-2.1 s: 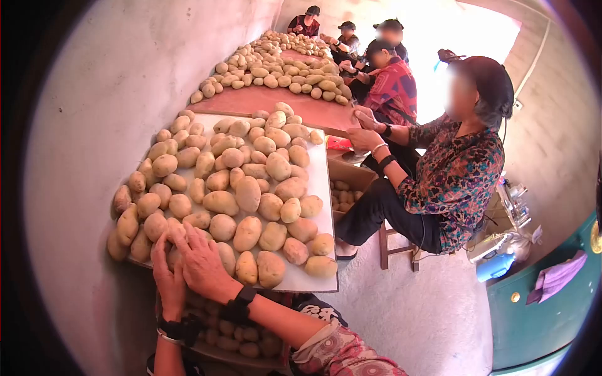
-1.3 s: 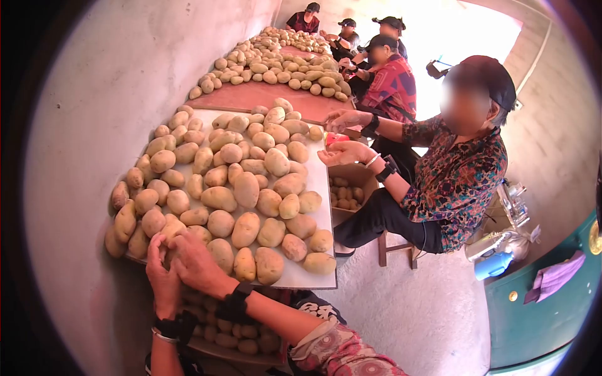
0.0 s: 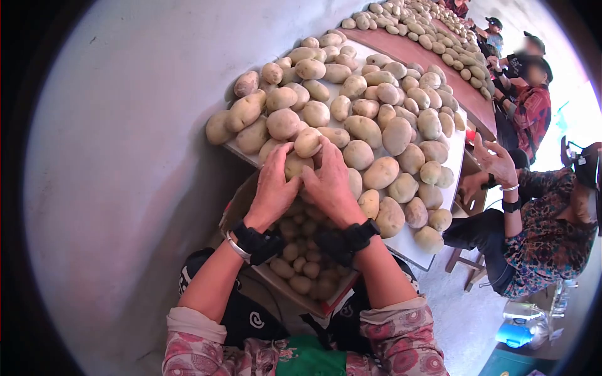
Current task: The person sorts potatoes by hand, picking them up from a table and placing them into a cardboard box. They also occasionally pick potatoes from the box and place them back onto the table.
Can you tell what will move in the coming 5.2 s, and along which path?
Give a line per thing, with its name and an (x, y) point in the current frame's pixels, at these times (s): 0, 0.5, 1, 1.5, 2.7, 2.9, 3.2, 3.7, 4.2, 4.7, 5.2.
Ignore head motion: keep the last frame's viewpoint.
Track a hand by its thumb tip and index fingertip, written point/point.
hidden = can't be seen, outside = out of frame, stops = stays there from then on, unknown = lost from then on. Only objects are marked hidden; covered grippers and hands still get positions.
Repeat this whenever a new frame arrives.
very long large potato: hidden hidden hidden hidden hidden (250, 225) (224, 212) (302, 81) (316, 87) stops
left hand: (299, 175)/(293, 142) (281, 177)/(277, 147) (240, 177)/(246, 169) (185, 173)/(187, 161) (180, 176)/(179, 167) (170, 171)/(170, 163) (159, 173)/(157, 163) (158, 172)/(156, 162) (164, 174)/(163, 164) (173, 166)/(174, 154) (172, 163)/(174, 152)
right hand: (309, 169)/(324, 137) (326, 157)/(334, 128) (311, 164)/(311, 152) (267, 249)/(265, 241) (252, 231)/(253, 220) (246, 232)/(250, 218) (232, 204)/(236, 184) (316, 82)/(316, 95) (325, 88)/(337, 82) (288, 195)/(282, 182) (298, 269)/(296, 258)

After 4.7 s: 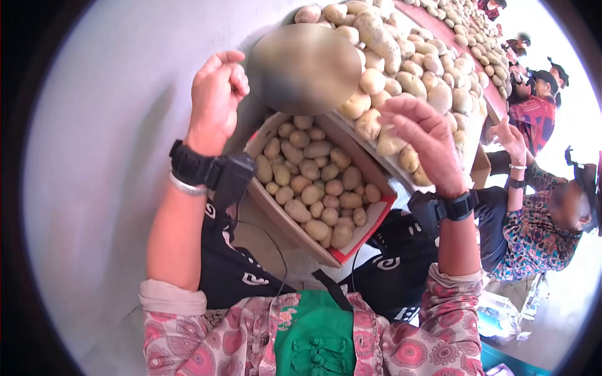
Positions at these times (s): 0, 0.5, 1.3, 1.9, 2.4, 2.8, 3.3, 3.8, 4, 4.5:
round yellowish potato: hidden hidden hidden (316, 160) (303, 161) (406, 101) (376, 54) stops
oval tan potato: hidden hidden hidden hidden hidden (319, 125) (321, 128) (323, 122) (333, 123) (386, 104)
left hand: (236, 67)/(241, 55) (234, 65)/(240, 53) (240, 67)/(245, 56) (360, 149)/(364, 153) (351, 121)/(362, 127) (337, 110)/(335, 114) (339, 113)/(338, 116) (329, 97)/(343, 106) (327, 94)/(350, 107) (328, 95)/(335, 101)
right hand: (398, 118)/(388, 106) (323, 215)/(321, 203) (320, 240)/(320, 224) (363, 196)/(367, 143) (360, 193)/(366, 147) (439, 108)/(435, 93) (451, 82)/(433, 65) (393, 117)/(389, 95) (351, 150)/(361, 109) (394, 118)/(407, 91)

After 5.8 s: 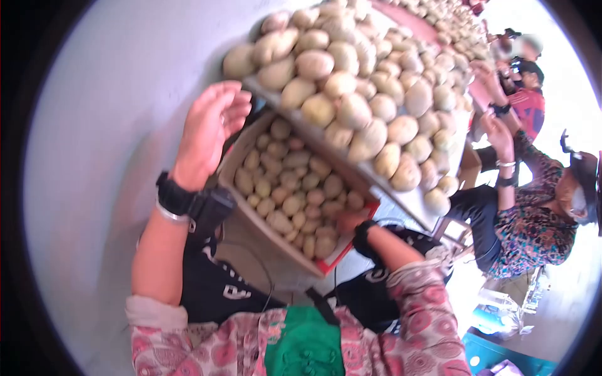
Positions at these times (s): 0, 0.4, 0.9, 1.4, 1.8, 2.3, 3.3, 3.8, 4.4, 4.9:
round beige potato: hidden hidden hidden (304, 222) (327, 148) (407, 90) (370, 67) stops
oblong pale potato: hidden hidden hidden hidden hidden (249, 115) (252, 119) (314, 135) (378, 93) (374, 95)
left hand: (228, 93)/(237, 88) (233, 90)/(241, 85) (247, 98)/(251, 93) (260, 103)/(266, 100) (308, 122)/(323, 125) (240, 81)/(260, 90) (241, 92)/(260, 96) (318, 121)/(310, 120) (289, 109)/(291, 110) (245, 96)/(249, 93)
right hand: (338, 227)/(335, 220) (331, 222)/(332, 220) (321, 238)/(321, 225) (311, 231)/(312, 210) (355, 145)/(326, 119) (429, 86)/(407, 81) (394, 73)/(397, 64) (329, 153)/(342, 116) (386, 104)/(400, 95) (394, 92)/(393, 85)

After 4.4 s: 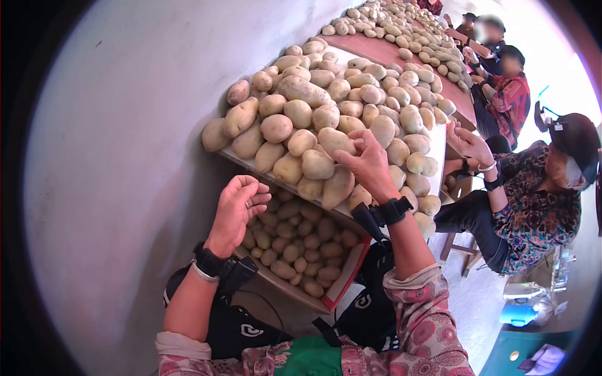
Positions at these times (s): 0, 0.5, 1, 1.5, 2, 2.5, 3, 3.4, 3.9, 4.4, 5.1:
long pinkish potato: hidden hidden hidden hidden hidden (382, 186) (365, 177) stops
left hand: (253, 183)/(256, 183) (217, 178)/(220, 174) (197, 174)/(201, 168) (204, 174)/(205, 168) (214, 173)/(215, 169) (232, 174)/(232, 171) (236, 174)/(237, 171) (228, 178)/(230, 175) (194, 169)/(194, 162) (182, 174)/(183, 169) (223, 183)/(224, 176)
right hand: (340, 153)/(354, 139) (338, 144)/(338, 136) (285, 256)/(276, 245) (274, 262)/(273, 259) (302, 280)/(294, 274) (388, 179)/(385, 161) (369, 173)/(373, 163) (346, 207)/(347, 205) (307, 246)/(300, 230) (262, 191)/(265, 177) (269, 250)/(266, 232)

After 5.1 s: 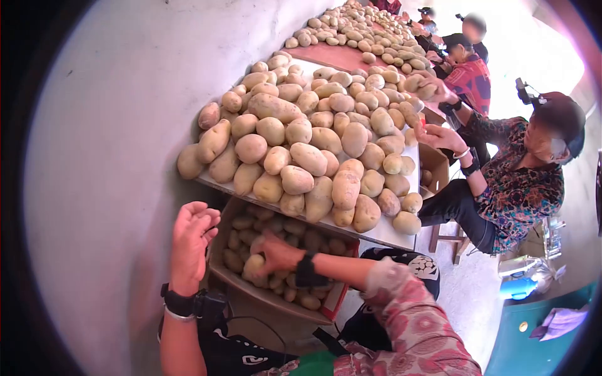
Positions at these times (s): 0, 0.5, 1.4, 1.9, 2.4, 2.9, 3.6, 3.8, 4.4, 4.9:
large round potato: (262, 246) (273, 220) (267, 238) (385, 135) (380, 133) (351, 150) stops
oval golden potato: (254, 269) (276, 266) (265, 281) (198, 208) (200, 207) (210, 213) (288, 183) (311, 174) (376, 152) (377, 161)
left hand: (205, 214)/(205, 206) (254, 235)/(281, 226) (259, 252)/(264, 225) (182, 199)/(205, 189) (181, 198)/(206, 197) (183, 216)/(223, 198) (310, 244)/(312, 224) (300, 227)/(306, 217) (213, 208)/(220, 210) (220, 224)/(220, 222)
right hand: (260, 273)/(254, 255) (292, 284)/(289, 254) (301, 273)/(298, 216) (442, 138)/(417, 120) (385, 138)/(395, 114) (363, 145)/(374, 123) (292, 260)/(287, 218) (302, 253)/(300, 207) (367, 169)/(375, 134) (371, 171)/(379, 148)

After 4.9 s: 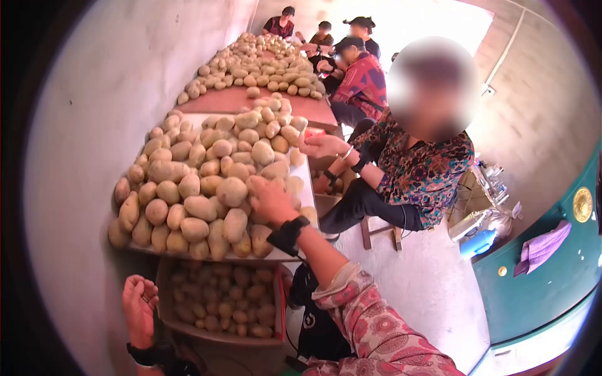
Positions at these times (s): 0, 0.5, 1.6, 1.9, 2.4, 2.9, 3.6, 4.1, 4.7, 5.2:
pinkish tan potato: hidden hidden hidden hidden hidden hidden (226, 326) (234, 267) (283, 211) (270, 216)
oblong yellow-brown potato: hidden hidden hidden hidden hidden hidden (201, 309) (176, 281) (171, 284) (192, 291)
left hand: (139, 281)/(139, 280) (146, 278)/(146, 276) (122, 282)/(123, 281) (116, 285)/(118, 283) (132, 281)/(136, 279) (135, 280)/(137, 278) (192, 299)/(186, 280) (175, 272)/(183, 272) (164, 269)/(175, 274) (189, 289)/(194, 277)
right hand: (252, 202)/(254, 180) (252, 196)/(260, 166) (264, 350)/(263, 340) outside outside/(255, 373) (273, 339)/(270, 330) (209, 314)/(202, 300) (218, 255)/(213, 241) (280, 194)/(286, 185) (221, 283)/(214, 257)

